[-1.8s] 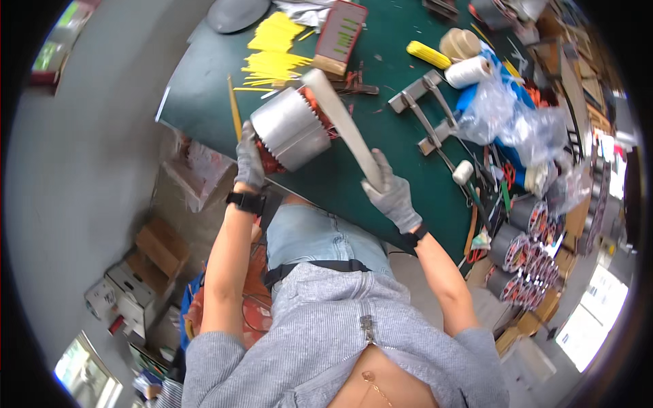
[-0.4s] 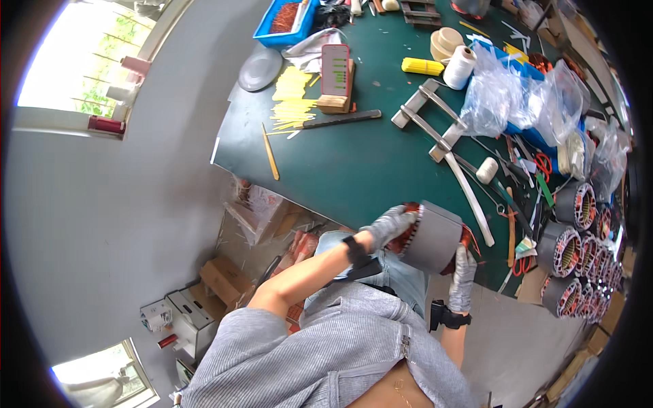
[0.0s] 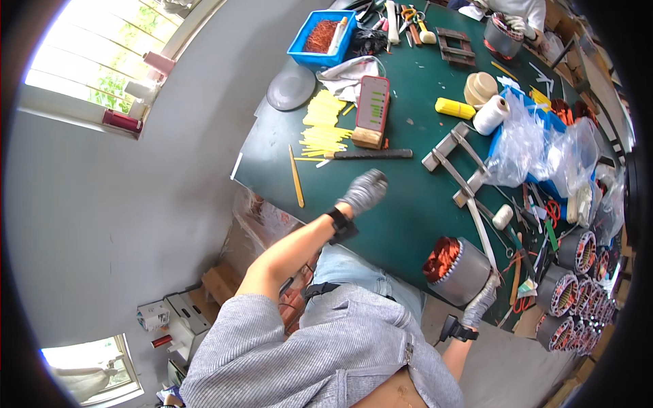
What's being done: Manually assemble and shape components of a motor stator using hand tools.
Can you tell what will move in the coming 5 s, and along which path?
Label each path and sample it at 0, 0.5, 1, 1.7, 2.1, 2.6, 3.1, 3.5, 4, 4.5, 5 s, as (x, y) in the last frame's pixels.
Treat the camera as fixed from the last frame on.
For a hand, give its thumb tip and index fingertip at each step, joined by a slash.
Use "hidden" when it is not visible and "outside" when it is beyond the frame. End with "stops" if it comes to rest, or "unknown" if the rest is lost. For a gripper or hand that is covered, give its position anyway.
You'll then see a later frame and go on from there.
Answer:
motor stator with copper windings: (458, 270) (468, 289) (467, 297) (468, 283) (460, 274) (462, 263) (462, 263) (462, 263) (462, 263) (458, 262) (414, 235)
dark gray round turntable disc: (291, 88) (286, 87) (281, 103) (276, 108) (380, 215) (387, 217) (390, 217) (392, 217) (397, 208) stops
left hand: (382, 184)/(384, 182) (297, 98)/(280, 88) (272, 99)/(255, 97) (252, 118)/(252, 112) (354, 208)/(350, 195) (371, 214)/(351, 191) (382, 215)/(362, 186) (388, 217)/(365, 185) (401, 211)/(384, 189) (441, 237)/(439, 244) (388, 197)/(382, 192)
right hand: (495, 275)/(488, 269) (503, 285)/(493, 282) (504, 285)/(497, 286) (508, 275)/(502, 275) (504, 269)/(507, 269) (398, 259)/(409, 235) (387, 239)/(403, 224) (386, 241)/(402, 226) (494, 293)/(484, 297) (485, 270)/(477, 267) (398, 244)/(403, 235)

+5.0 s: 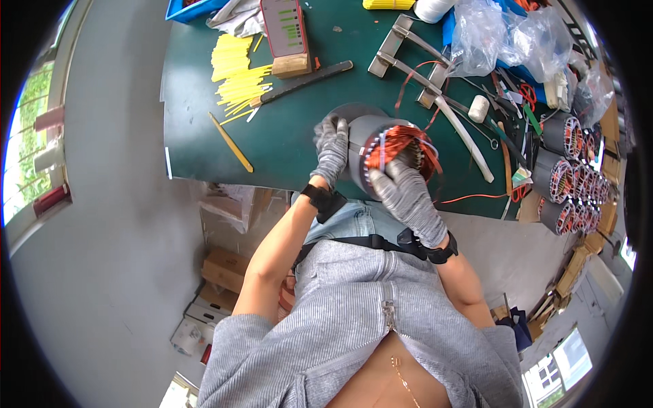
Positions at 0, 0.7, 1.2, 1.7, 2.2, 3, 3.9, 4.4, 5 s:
motor stator with copper windings: (388, 156) (362, 155) (351, 146) (343, 143) (357, 136) (361, 132) (362, 127) (360, 135) (365, 131)
white mallet with teal handle: (489, 121) (489, 121) (489, 121) (483, 116) (497, 106) (514, 168) (429, 119) (444, 128) (445, 120)
left hand: (341, 121)/(333, 118) (385, 117)/(392, 114) (249, 162)/(252, 157) (384, 178)/(368, 151) (379, 177)/(381, 159) (377, 178)/(388, 170) (388, 168)/(397, 149) (356, 182)/(367, 167) (386, 173)/(400, 157)
right hand: (375, 176)/(377, 164) (379, 146)/(398, 111) (413, 207)/(411, 208) (491, 138)/(501, 128) (505, 157)/(504, 141) (467, 181)/(469, 168) (493, 124)/(503, 110) (487, 142)/(496, 121) (487, 135)/(495, 115)

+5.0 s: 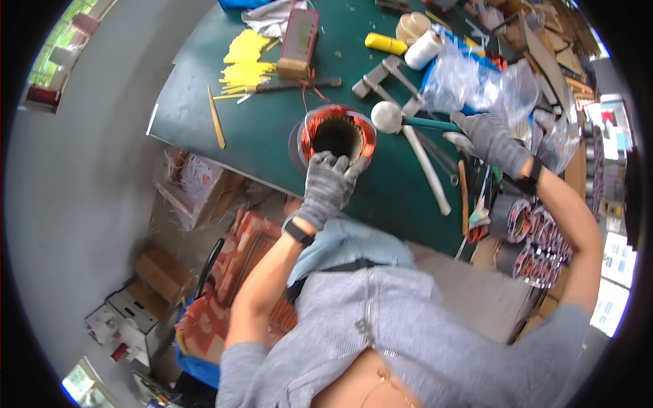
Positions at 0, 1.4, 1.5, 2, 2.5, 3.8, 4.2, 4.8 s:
white mallet with teal handle: (409, 120) (313, 63) (316, 65) (338, 77) (355, 87) (358, 138) (359, 151) (402, 124)
left hand: (348, 173)/(364, 159) (305, 151)/(304, 144) (307, 155)/(307, 148) (308, 148)/(312, 139) (313, 143)/(315, 137) (312, 136)/(318, 129) (319, 136)/(323, 129) (309, 136)/(316, 123)
right hand: (446, 140)/(455, 128) (426, 92)/(409, 83) (421, 37)/(413, 33) (468, 92)/(452, 70) (453, 127)/(443, 103) (430, 183)/(425, 157) (426, 185)/(416, 160) (438, 177)/(438, 161)

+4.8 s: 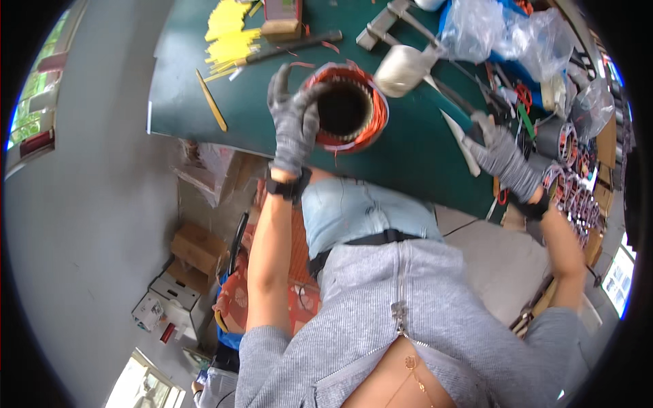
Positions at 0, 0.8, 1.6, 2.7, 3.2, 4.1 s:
motor stator with copper windings: (344, 107) (340, 114) (344, 114) (339, 115) (332, 89) (342, 124)
white mallet with teal handle: (422, 83) (461, 87) stops
left hand: (314, 107)/(320, 91) (290, 181)/(306, 187) (320, 173)/(312, 133) (353, 159)/(350, 139) (363, 92)/(341, 87) (318, 125)/(309, 89)
right hand: (466, 144)/(466, 125) (304, 81)/(303, 87) (337, 127)/(340, 126) (372, 150)/(363, 146) (359, 141)/(355, 131) (435, 144)/(435, 137)

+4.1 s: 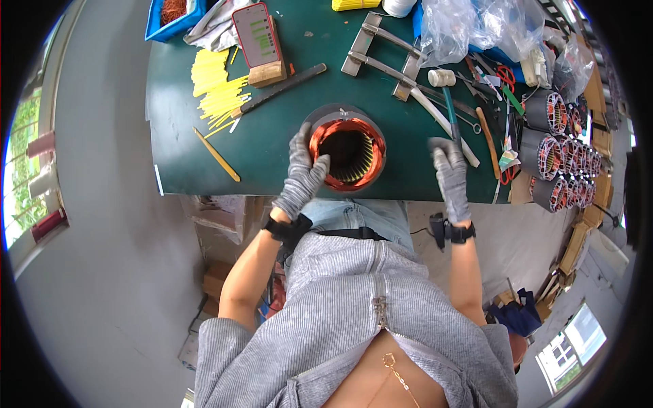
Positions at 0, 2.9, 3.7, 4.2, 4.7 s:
motor stator with copper windings: (347, 153) (339, 143) (349, 140) (346, 139) (354, 132)
left hand: (325, 159)/(308, 126) (295, 161)/(292, 149) (295, 160)/(291, 149) (297, 158)/(295, 146) (303, 151)/(301, 140)
right hand: (434, 152)/(433, 145) (515, 83)/(505, 74) (535, 80)/(517, 65) (535, 24)/(514, 11) (552, 69)/(541, 29)

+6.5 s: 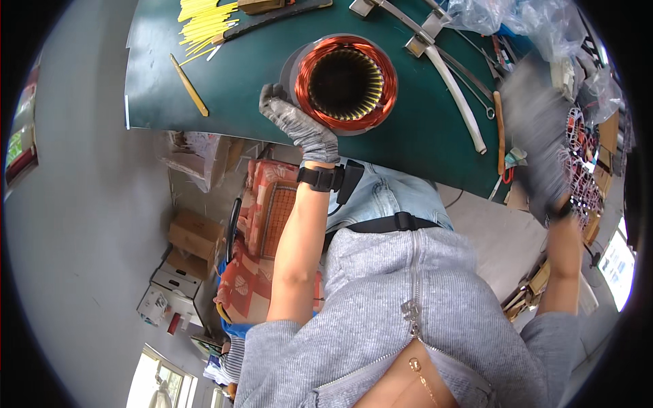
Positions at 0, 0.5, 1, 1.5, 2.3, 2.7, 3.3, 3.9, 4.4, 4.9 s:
motor stator with copper windings: (344, 85) (357, 83) (344, 83) (336, 80) (342, 74) (341, 81) (341, 80) (327, 87) (327, 77) (333, 72)
white mallet with teal handle: hidden (388, 113) (375, 109) (440, 73) (426, 77) (422, 86) (519, 100) (466, 80) (415, 82) (437, 70)
left hand: (269, 99)/(273, 84) (269, 98)/(269, 87) (267, 100)/(266, 89) (355, 123)/(351, 103) (363, 118)/(376, 102) (377, 118)/(366, 102) (370, 113)/(362, 88) (355, 122)/(354, 98) (356, 116)/(350, 102) (365, 109)/(374, 92)
right hand: (514, 98)/(517, 92) (474, 173)/(472, 139) (452, 172)/(452, 152) (450, 128)/(448, 119) (452, 124)/(448, 112) (455, 137)/(452, 129) (470, 131)/(470, 117) (443, 126)/(447, 119) (450, 120)/(447, 111) (460, 110)/(463, 105)

